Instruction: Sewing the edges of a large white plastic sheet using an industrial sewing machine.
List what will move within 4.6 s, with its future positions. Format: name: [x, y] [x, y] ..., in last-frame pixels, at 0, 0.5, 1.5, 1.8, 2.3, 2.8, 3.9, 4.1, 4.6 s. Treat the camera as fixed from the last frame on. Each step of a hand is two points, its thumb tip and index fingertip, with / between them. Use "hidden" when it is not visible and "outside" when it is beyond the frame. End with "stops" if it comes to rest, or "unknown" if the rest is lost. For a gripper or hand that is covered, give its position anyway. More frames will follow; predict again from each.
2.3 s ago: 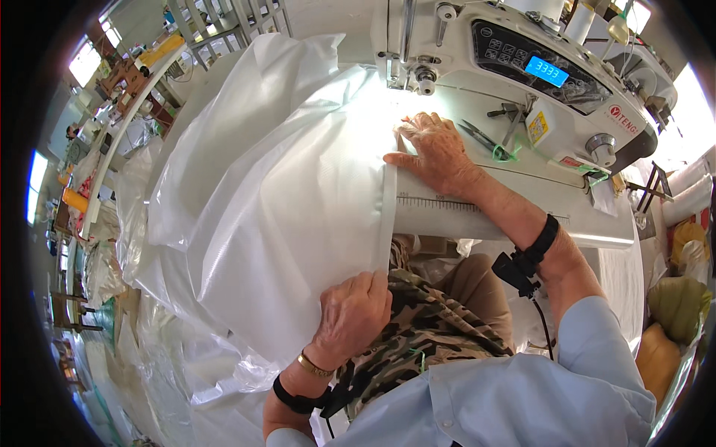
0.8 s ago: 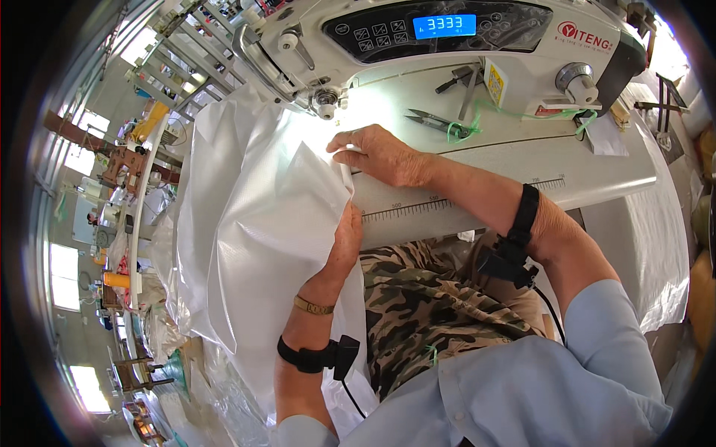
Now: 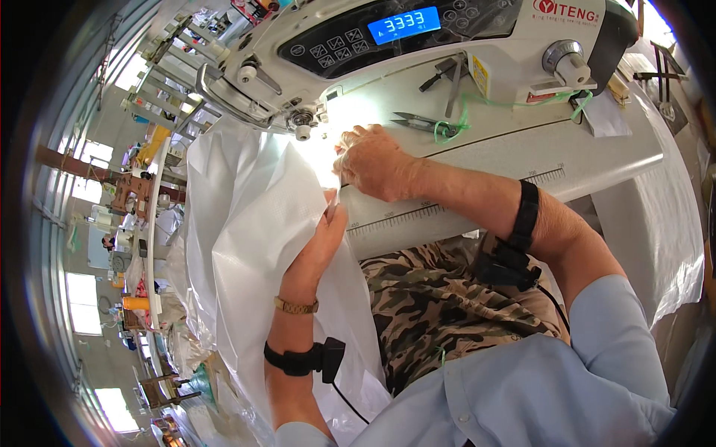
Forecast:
large white plastic sheet: [263, 229] [252, 225] [244, 236] [241, 234] [261, 236] [301, 251] [271, 293] [268, 317] [281, 305]
left hand: [331, 208]/[329, 202] [317, 198]/[313, 207] [312, 167]/[304, 161] [316, 165]/[302, 152] [326, 251]/[328, 209] [226, 244]/[218, 241] [165, 362]/[157, 363] [157, 352]/[132, 348] [361, 346]/[353, 329]
right hand: [347, 177]/[343, 171] [363, 204]/[358, 195] [347, 180]/[344, 165] [348, 178]/[346, 163] [361, 181]/[354, 165] [362, 172]/[349, 152] [366, 160]/[365, 158] [351, 183]/[337, 179] [373, 333]/[386, 320]

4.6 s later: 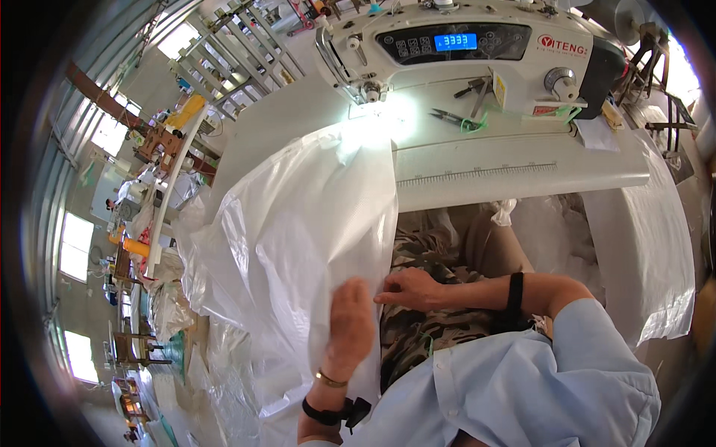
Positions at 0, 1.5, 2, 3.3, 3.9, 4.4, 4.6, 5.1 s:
large white plastic sheet: [300, 251] [303, 233] [305, 249] [294, 234] [291, 241] [284, 259] [286, 259] [299, 254]
left hand: [367, 301]/[363, 282] [308, 262]/[300, 250] [365, 266]/[354, 258] [323, 317]/[315, 315] [222, 218]/[243, 201] [238, 217]/[251, 207] [244, 220]/[255, 208] [324, 319]/[316, 308]
right hand: [377, 297]/[390, 292] [400, 279]/[389, 271] [405, 301]/[410, 290] [440, 290]/[448, 281] [348, 152]/[350, 158] [326, 230]/[327, 232] [324, 213]/[320, 222] [422, 370]/[427, 370]

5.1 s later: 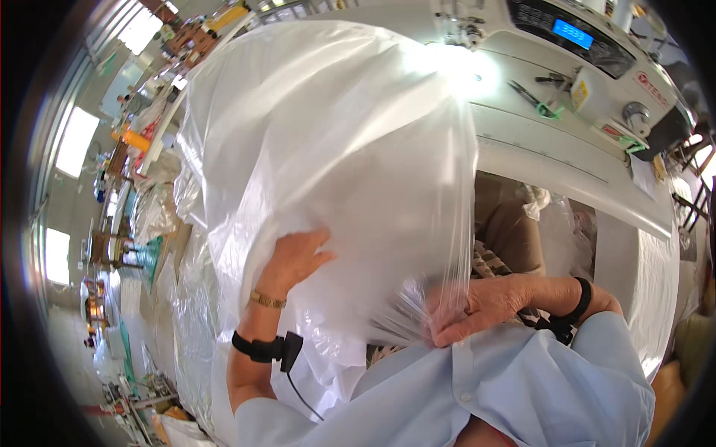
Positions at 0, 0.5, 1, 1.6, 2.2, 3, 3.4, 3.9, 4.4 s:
large white plastic sheet: [330, 173] [327, 173] [315, 174] [319, 154] [362, 141] [364, 154] [350, 135] [344, 156] [347, 156]
left hand: [329, 254]/[322, 239] [314, 260]/[295, 236] [202, 219]/[199, 226] [164, 167]/[163, 180] [416, 211]/[410, 174] [420, 69]/[401, 82] [448, 149]/[435, 157] [432, 210]/[422, 209] [409, 206]/[403, 207]
right hand: [439, 339]/[439, 339] [471, 251]/[488, 240] [398, 225]/[399, 204] [363, 148]/[353, 152] [374, 244]/[375, 228] [456, 85]/[455, 77] [469, 85]/[467, 79] [459, 217]/[468, 214] [443, 225]/[447, 215]

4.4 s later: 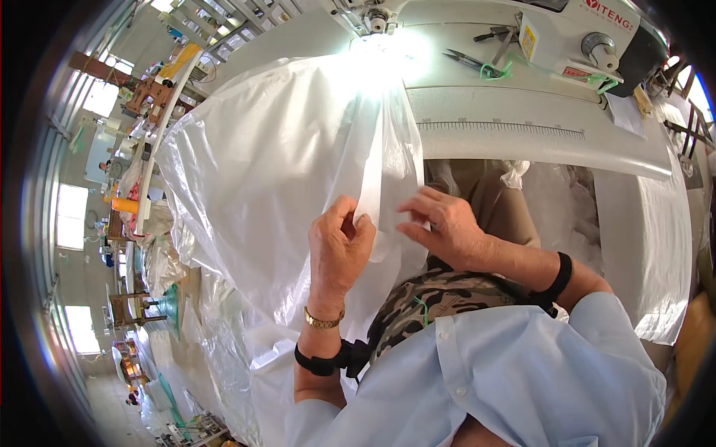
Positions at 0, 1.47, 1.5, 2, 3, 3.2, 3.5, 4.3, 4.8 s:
left hand: [361, 220]/[354, 223] [375, 223]/[369, 229] [375, 223]/[369, 229] [387, 224]/[386, 228] [375, 206]/[373, 211] [373, 208]/[369, 212] [370, 207]/[367, 212] [377, 204]/[368, 209] [382, 203]/[391, 206]
right hand: [402, 228]/[406, 216] [400, 272]/[405, 268] [399, 279]/[405, 273] [395, 280]/[404, 269] [388, 217]/[387, 229] [388, 217]/[389, 230] [373, 221]/[374, 233] [426, 246]/[442, 242] [388, 268]/[399, 257]

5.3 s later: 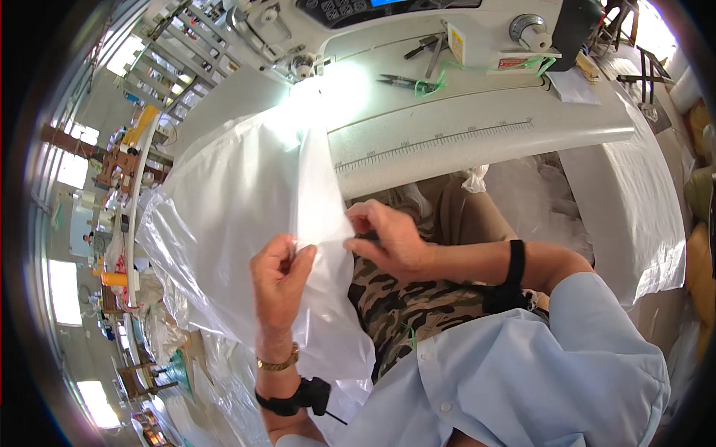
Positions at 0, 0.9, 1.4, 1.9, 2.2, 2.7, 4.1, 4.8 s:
large white plastic sheet: [252, 223] [228, 236] [238, 241] [231, 247] [237, 247] [238, 240] [236, 220] [247, 219]
left hand: [309, 247]/[307, 258] [327, 274]/[328, 271] [333, 266]/[332, 264] [335, 269]/[332, 264] [334, 268]/[334, 265] [344, 285]/[333, 246] [323, 255]/[320, 257] [339, 260]/[333, 240]
right hand: [350, 249]/[350, 216] [339, 205]/[341, 194] [344, 123]/[338, 119] [348, 151]/[331, 155] [344, 116]/[337, 116] [330, 117]/[326, 116] [326, 124]/[322, 128] [328, 123]/[324, 117]

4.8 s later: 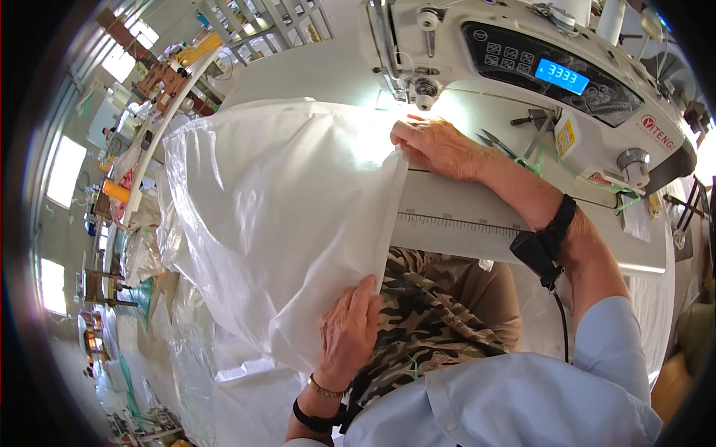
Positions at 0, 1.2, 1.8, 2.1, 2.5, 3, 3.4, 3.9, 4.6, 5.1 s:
large white plastic sheet: [285, 218] [292, 211] [289, 223] [284, 230] [285, 227] [273, 236] [272, 234] [275, 210] [279, 204] [271, 214]
left hand: [367, 299]/[369, 279] [388, 283]/[396, 269] [392, 292]/[397, 278] [401, 293]/[406, 278] [402, 290]/[406, 276] [393, 274]/[395, 262] [384, 278]/[386, 267] [385, 237]/[387, 229] [390, 229]/[378, 192] [312, 197]/[311, 172]
right hand: [407, 150]/[405, 142] [404, 158]/[419, 144] [412, 166]/[421, 148] [416, 168]/[419, 144] [417, 169]/[421, 146] [408, 166]/[417, 147] [403, 170]/[412, 149] [399, 181]/[404, 149] [420, 160]/[414, 149] [391, 283]/[393, 270]

